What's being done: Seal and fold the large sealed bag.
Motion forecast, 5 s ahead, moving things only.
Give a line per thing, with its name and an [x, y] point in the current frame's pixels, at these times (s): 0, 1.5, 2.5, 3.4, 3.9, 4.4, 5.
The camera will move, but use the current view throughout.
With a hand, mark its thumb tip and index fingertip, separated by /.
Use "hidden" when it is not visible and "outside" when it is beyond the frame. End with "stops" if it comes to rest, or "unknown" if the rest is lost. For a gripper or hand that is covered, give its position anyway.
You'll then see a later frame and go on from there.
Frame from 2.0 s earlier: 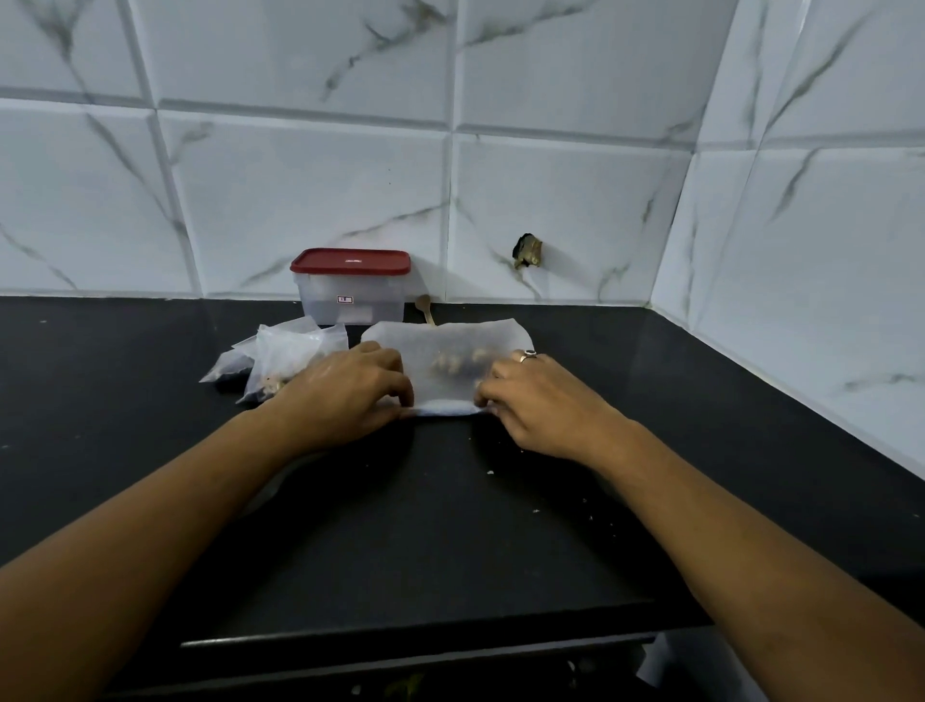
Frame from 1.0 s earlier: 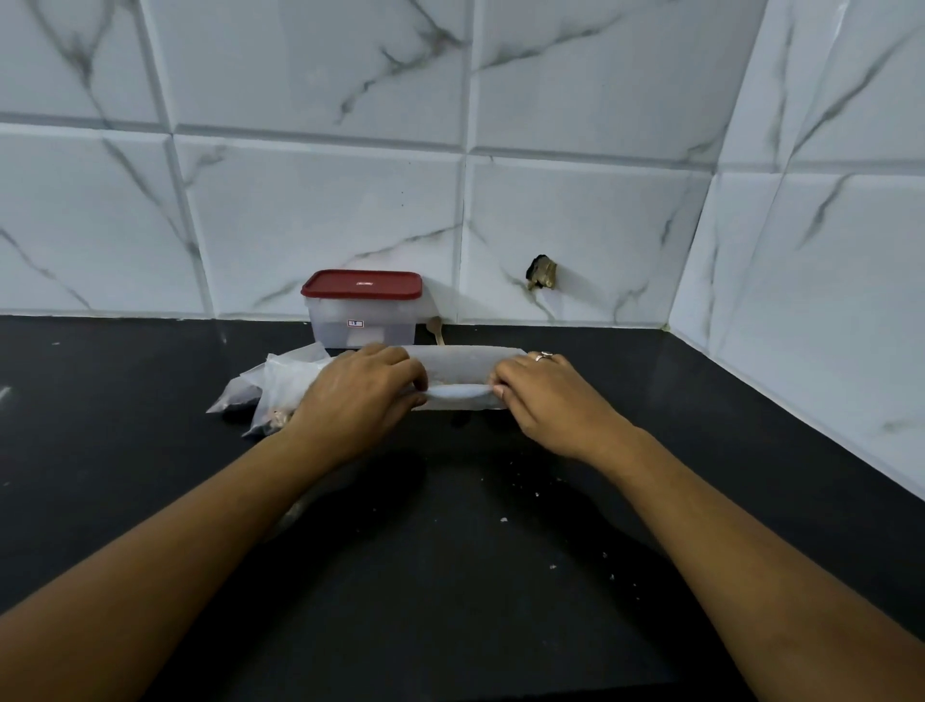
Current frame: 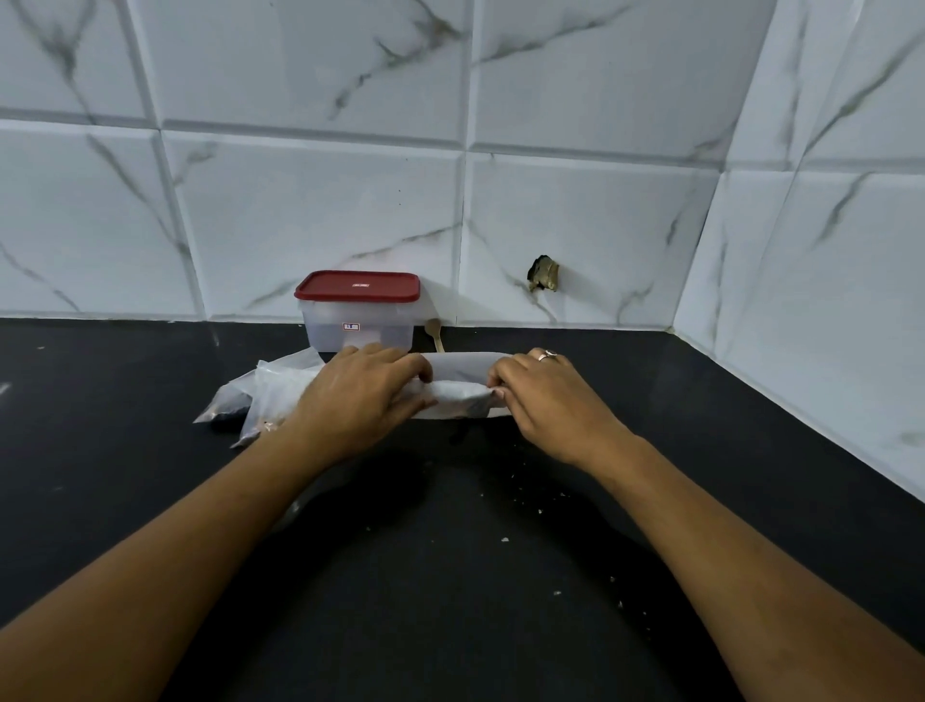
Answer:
large translucent plastic bag: [460, 386] [464, 397] [467, 392] [456, 373] [448, 426] [446, 428] [438, 432]
left hand: [431, 395]/[427, 375] [435, 382]/[427, 395] [437, 364]/[429, 377] [417, 331]/[409, 314] [414, 383]/[409, 399] [433, 424]/[386, 409] [421, 395]/[411, 410]
right hand: [498, 386]/[492, 387] [502, 379]/[501, 391] [505, 362]/[503, 370] [524, 321]/[518, 311] [497, 409]/[500, 402] [490, 416]/[494, 397] [483, 413]/[485, 400]

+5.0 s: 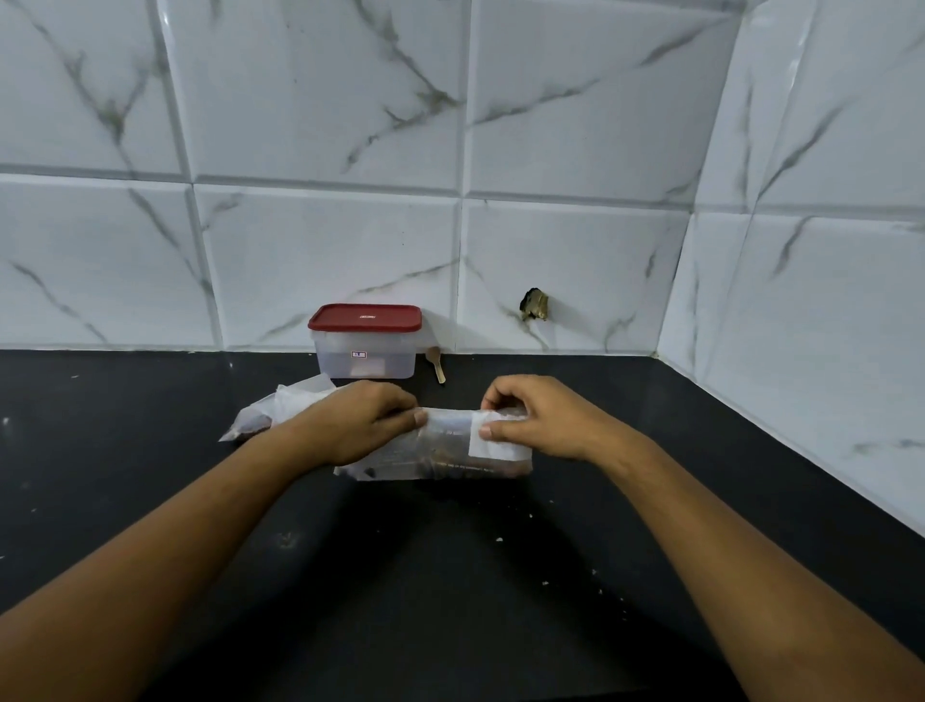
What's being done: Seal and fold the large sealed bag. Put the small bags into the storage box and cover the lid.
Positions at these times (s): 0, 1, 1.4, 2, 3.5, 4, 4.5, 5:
large translucent plastic bag: [439, 446] [464, 387] [464, 442] [457, 441] [554, 417] [554, 422] [577, 453] [577, 453]
left hand: [425, 412]/[415, 426] [440, 389]/[437, 377] [440, 446]/[438, 445] [437, 432]/[440, 423] [540, 409]/[546, 401] [493, 388]/[506, 355] [336, 308]/[331, 299] [342, 312]/[339, 317]
right hand: [479, 428]/[481, 416] [499, 386]/[496, 376] [498, 444]/[499, 443] [485, 446]/[495, 442] [539, 425]/[559, 410] [557, 393]/[569, 389] [417, 312]/[436, 303] [403, 308]/[419, 304]

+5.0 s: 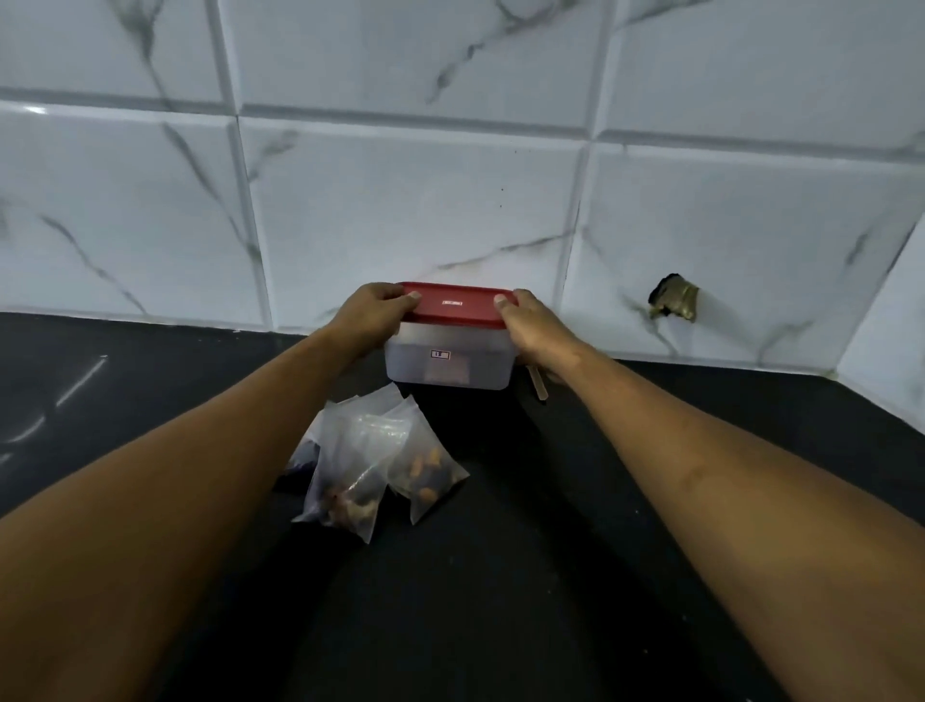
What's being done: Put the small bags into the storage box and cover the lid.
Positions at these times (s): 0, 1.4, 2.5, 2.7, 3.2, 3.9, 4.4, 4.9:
clear plastic storage box: [449, 353] [574, 529] [573, 507] stops
red plastic lid: [452, 304] [583, 418] [557, 408] [562, 402] [571, 399] [549, 314] [400, 241] [244, 446]
left hand: [417, 296]/[412, 301] [640, 569]/[610, 391] [616, 567]/[607, 396] [637, 570]/[602, 409] [696, 526]/[621, 425] [609, 348]/[600, 367] [378, 225]/[376, 204] [101, 501]/[132, 467]
right hand: [499, 294]/[515, 288] [699, 538]/[662, 464] [742, 508]/[689, 456] [739, 463]/[699, 448] [714, 496]/[701, 404] [712, 503]/[669, 428] [718, 487]/[683, 403] [532, 412]/[563, 327]

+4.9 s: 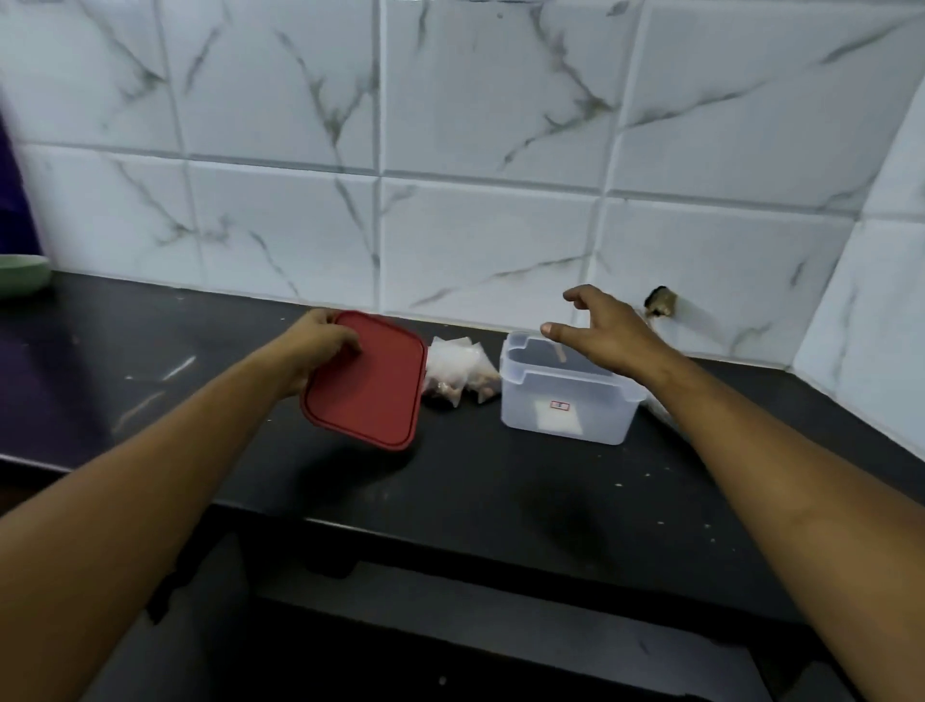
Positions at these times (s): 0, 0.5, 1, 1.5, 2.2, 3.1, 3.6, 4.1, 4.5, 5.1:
large translucent plastic bag: [658, 410] [658, 410] [658, 410] [690, 406] [708, 369] [568, 355] [562, 405] [562, 413] stops
red plastic lid: [366, 379] [355, 425] [364, 427] [373, 430] stops
left hand: [354, 352]/[362, 342] [359, 404]/[334, 379] [618, 314]/[623, 301] [661, 360]/[672, 370] [673, 333]/[669, 323] [521, 341]/[521, 345] [530, 350]/[531, 346] [548, 382]/[545, 368] [505, 315]/[514, 319] [438, 352]/[435, 346]
right hand: [546, 326]/[566, 294] [529, 334]/[548, 303] [687, 356]/[703, 337] [710, 409]/[726, 433] [743, 385]/[740, 385] [612, 341]/[609, 343] [597, 366]/[584, 356] [592, 380]/[589, 382] [590, 334]/[577, 337] [459, 363]/[464, 344]

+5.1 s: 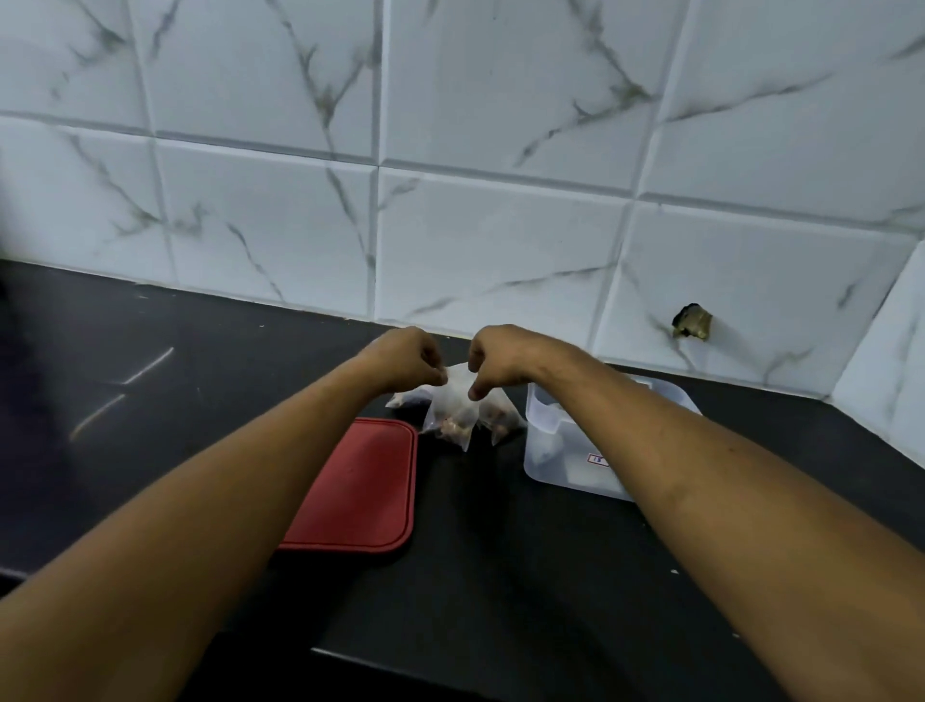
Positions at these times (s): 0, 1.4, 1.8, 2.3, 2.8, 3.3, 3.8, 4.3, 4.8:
small bag of nuts: [452, 410] [576, 424] [576, 424] hidden hidden hidden hidden hidden hidden
small bag of nuts: [500, 414] [510, 329] [624, 333] [635, 437] [626, 435] hidden hidden hidden hidden
small bag of nuts: hidden [489, 398] [489, 398] [489, 401] [516, 333] [614, 363] [576, 416] [575, 414] hidden
small bag of nuts: hidden [482, 402] [482, 402] [482, 402] [482, 402] [482, 402] [466, 395] [583, 326] [621, 417]
left hand: [444, 381]/[440, 374] [509, 297]/[510, 293] [545, 299]/[542, 293] [480, 396]/[454, 383] [505, 323]/[503, 315] [479, 346]/[474, 343] [441, 377]/[438, 372] [568, 288]/[563, 286] [434, 370]/[440, 367]
right hand: [469, 396]/[474, 371] [587, 364]/[588, 344] [628, 336]/[626, 326] [645, 431]/[634, 424] [579, 354]/[582, 304] [620, 362]/[611, 353] [582, 410]/[584, 403] [579, 322]/[576, 301] [648, 419]/[636, 412]

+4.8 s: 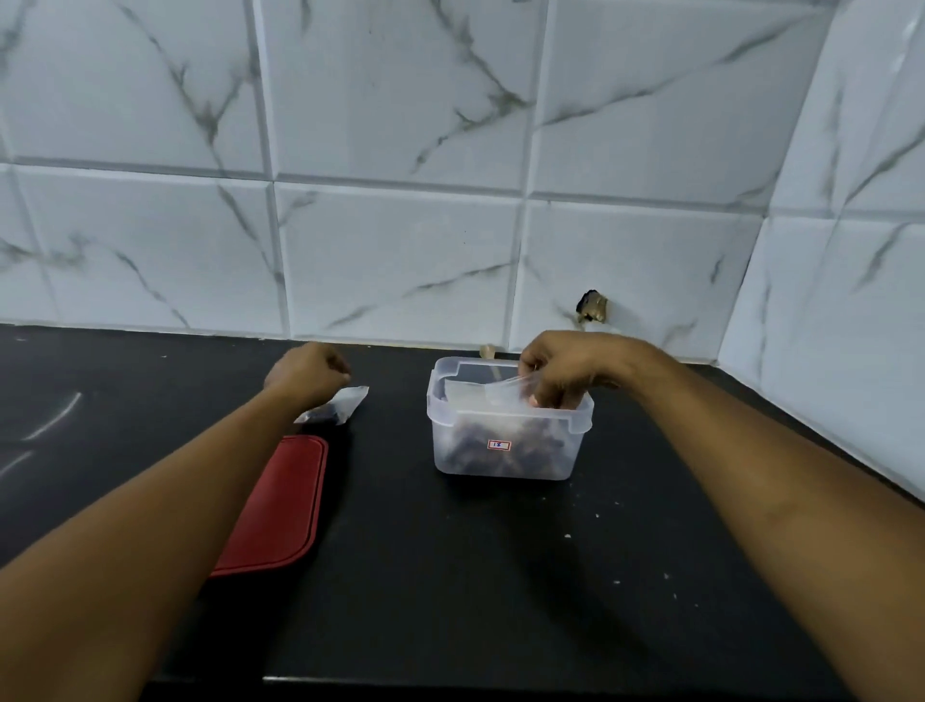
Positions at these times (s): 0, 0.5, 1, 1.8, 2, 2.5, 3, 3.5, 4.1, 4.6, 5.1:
red plastic lid: [273, 505] [273, 505] [273, 505] [273, 505] [273, 505] [273, 505] [273, 505] [162, 564] [187, 383] [484, 324] [498, 392]
small bag of dark dried fruit: [334, 407] [341, 408] [429, 305] [511, 386] [509, 396] [505, 412] [505, 406] [505, 406] [505, 406] [505, 406] hidden
left hand: [344, 380]/[350, 376] [323, 414]/[318, 407] [424, 299]/[416, 286] [491, 369]/[480, 350] [486, 397]/[484, 386] [477, 402]/[478, 395] [378, 348]/[402, 343] [184, 467]/[180, 472] [222, 306]/[235, 309] [459, 283]/[452, 303] [441, 377]/[453, 379]
right hand: [543, 401]/[531, 396] [534, 397]/[526, 371] [489, 341]/[497, 323] [523, 397]/[525, 356] [528, 405]/[512, 389] [527, 404]/[507, 376] [487, 359]/[485, 340] [299, 483]/[335, 482] [343, 330]/[349, 327] [498, 345]/[486, 318] [494, 400]/[489, 397]

